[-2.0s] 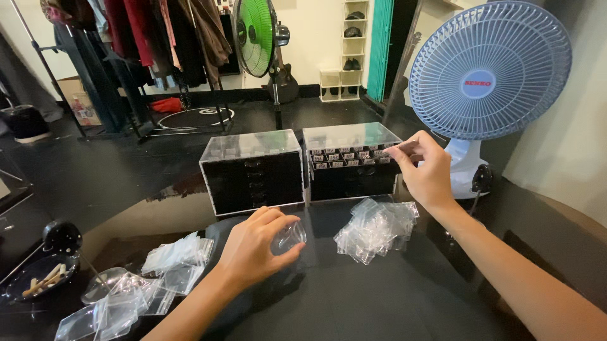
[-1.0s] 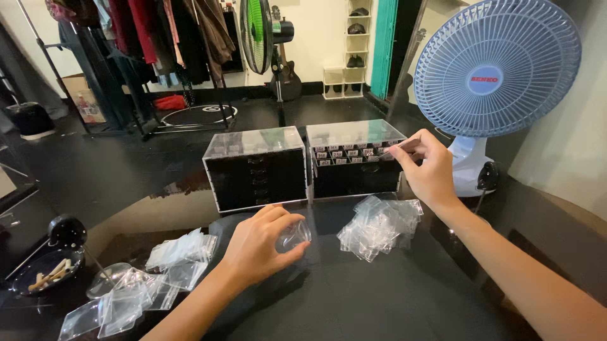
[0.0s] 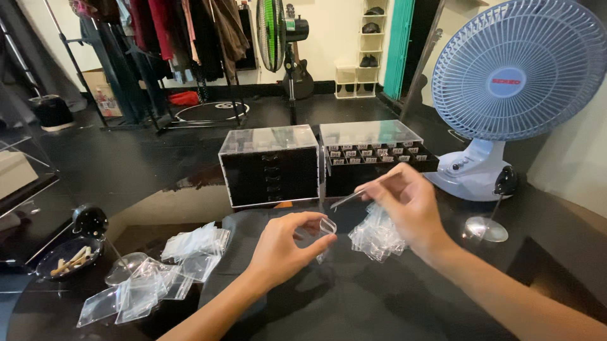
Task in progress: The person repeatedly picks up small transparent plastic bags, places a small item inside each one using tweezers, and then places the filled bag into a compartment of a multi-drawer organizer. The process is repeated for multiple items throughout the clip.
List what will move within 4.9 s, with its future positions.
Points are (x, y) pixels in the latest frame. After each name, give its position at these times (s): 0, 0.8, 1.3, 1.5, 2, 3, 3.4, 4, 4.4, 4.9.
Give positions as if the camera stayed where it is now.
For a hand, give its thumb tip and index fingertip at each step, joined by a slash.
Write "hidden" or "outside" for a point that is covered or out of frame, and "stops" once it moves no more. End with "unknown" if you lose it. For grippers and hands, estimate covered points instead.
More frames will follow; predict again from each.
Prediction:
metal tweezers: (365, 189) (342, 277) (361, 289) stops
small clear zip bag: (318, 235) (319, 234) (336, 246) (336, 246) (339, 241) (340, 245) (376, 215) hidden hidden hidden
small clear zip bag: hidden hidden hidden hidden hidden hidden hidden hidden (197, 237) (229, 187)
left hand: (334, 238)/(326, 221) (316, 219)/(317, 221) (337, 236)/(338, 238) (338, 237)/(336, 242) (334, 233)/(333, 238) (335, 244)/(336, 241) (196, 236)/(188, 231) (194, 240)/(190, 236) (198, 235)/(187, 236) (223, 184)/(224, 177)
right hand: (366, 187)/(373, 187) (342, 278)/(352, 272) (346, 233)/(344, 237) (343, 236)/(344, 243) (348, 227)/(352, 233) (344, 235)/(346, 243) (382, 217)/(376, 206) (367, 223)/(361, 210) (366, 225)/(358, 212) (358, 228)/(354, 219)

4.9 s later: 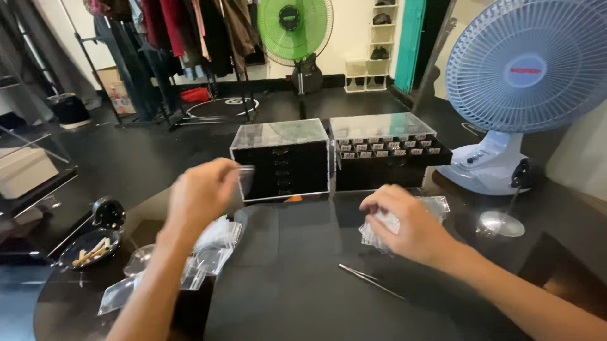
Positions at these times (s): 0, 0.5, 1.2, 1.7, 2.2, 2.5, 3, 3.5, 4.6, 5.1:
metal tweezers: (371, 280) (371, 280) (371, 280) (371, 280) (371, 280) (389, 232) (420, 150) (426, 139) (370, 191) (370, 271)
small clear zip bag: (241, 180) (352, 232) (350, 244) (349, 245) (328, 225) (317, 218) (316, 221) (319, 225) (330, 229) (321, 223)
left hand: (234, 177)/(235, 170) (339, 240)/(360, 221) (331, 235)/(348, 243) (357, 262)/(352, 234) (333, 233)/(335, 208) (324, 227)/(327, 202) (322, 232)/(324, 206) (329, 233)/(327, 211) (340, 237)/(336, 212) (329, 219)/(319, 208)
right hand: (369, 220)/(365, 212) (354, 229)/(351, 231) (351, 241)/(351, 250) (356, 242)/(351, 246) (362, 249)/(361, 250) (361, 275)/(361, 276) (422, 144)/(421, 139) (421, 138)/(424, 141) (370, 183)/(373, 187) (351, 259)/(340, 247)

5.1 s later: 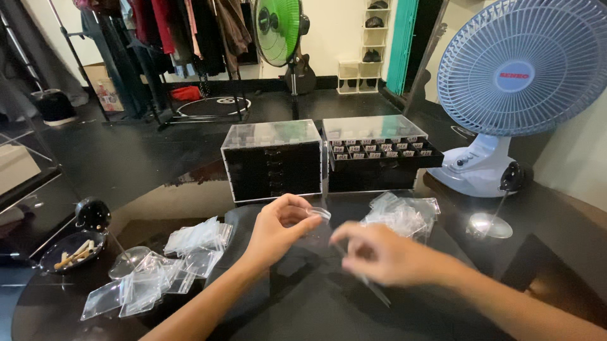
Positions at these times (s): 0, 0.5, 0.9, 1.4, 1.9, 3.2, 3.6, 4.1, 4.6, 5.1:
metal tweezers: (362, 275) (366, 290) stops
small clear zip bag: (314, 225) (328, 240) (337, 247) (337, 250) (338, 246) (353, 228) (380, 214) hidden hidden hidden
small clear zip bag: hidden hidden hidden hidden hidden hidden hidden hidden (201, 233) (218, 203)
left hand: (322, 222)/(312, 211) (334, 235)/(321, 228) (340, 240)/(331, 233) (336, 237)/(334, 236) (336, 234)/(338, 232) (317, 229)/(319, 220) (207, 225)/(183, 231) (192, 234)/(190, 236) (197, 234)/(195, 226) (218, 210)/(220, 199)
right hand: (343, 263)/(332, 250) (345, 234)/(344, 223) (343, 237)/(343, 236) (342, 240)/(343, 237) (342, 238)/(344, 236) (354, 226)/(351, 226) (382, 215)/(376, 203) (363, 224)/(355, 213) (362, 228)/(354, 217) (361, 224)/(355, 218)

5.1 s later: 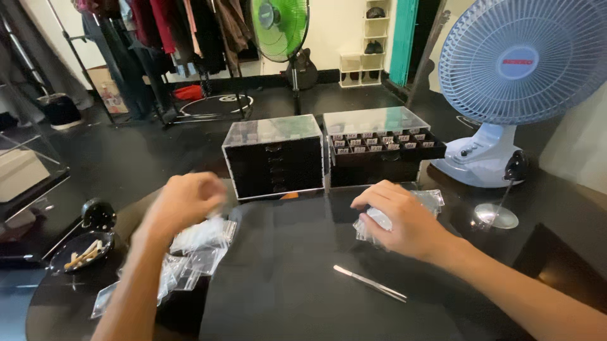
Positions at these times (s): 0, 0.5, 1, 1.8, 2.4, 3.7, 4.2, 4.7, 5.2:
metal tweezers: (369, 282) (369, 282) (369, 282) (369, 282) (369, 282) (421, 133) (423, 131) (422, 133) (418, 134)
small clear zip bag: (221, 200) (337, 229) (340, 236) (340, 243) (320, 224) (313, 221) stops
left hand: (221, 207)/(223, 196) (335, 222)/(344, 213) (336, 227)/(337, 223) (353, 252)/(338, 233) (326, 229)/(331, 205) (321, 230)/(322, 204) stops
right hand: (363, 216)/(357, 211) (342, 237)/(347, 232) (346, 231)/(342, 242) (346, 230)/(345, 237) (358, 249)/(358, 250) (408, 137)/(417, 140) (417, 129)/(428, 134) (417, 129)/(429, 136) (412, 133)/(424, 138)

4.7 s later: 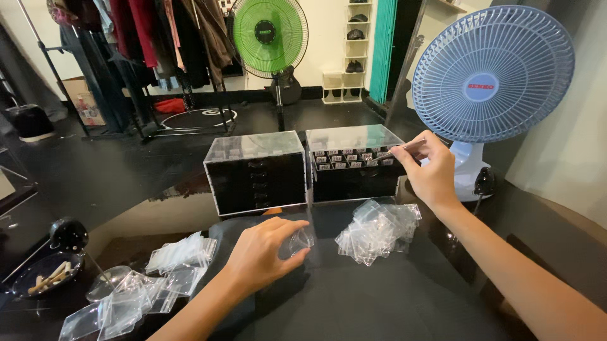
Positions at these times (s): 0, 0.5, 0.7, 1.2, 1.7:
metal tweezers: (398, 152) (395, 153) (397, 153) (363, 183) (348, 220)
right hand: (394, 148)/(405, 154) (390, 152)/(401, 156) (394, 148)/(404, 153) (363, 179)/(373, 179) (345, 210)/(344, 212)

